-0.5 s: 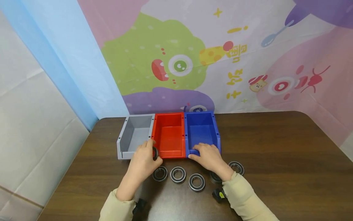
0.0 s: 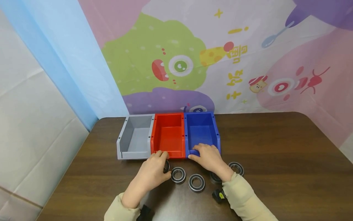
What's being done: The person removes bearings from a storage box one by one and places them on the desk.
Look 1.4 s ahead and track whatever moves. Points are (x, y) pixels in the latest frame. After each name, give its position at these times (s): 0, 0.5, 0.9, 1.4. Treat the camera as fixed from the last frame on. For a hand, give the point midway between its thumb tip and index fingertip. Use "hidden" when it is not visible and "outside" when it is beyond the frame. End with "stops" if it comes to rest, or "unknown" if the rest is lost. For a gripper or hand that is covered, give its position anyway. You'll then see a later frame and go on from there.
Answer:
black and silver ball bearing: (166, 166) (159, 168) hidden hidden
left hand: (167, 163) (159, 167) (151, 167) (149, 168)

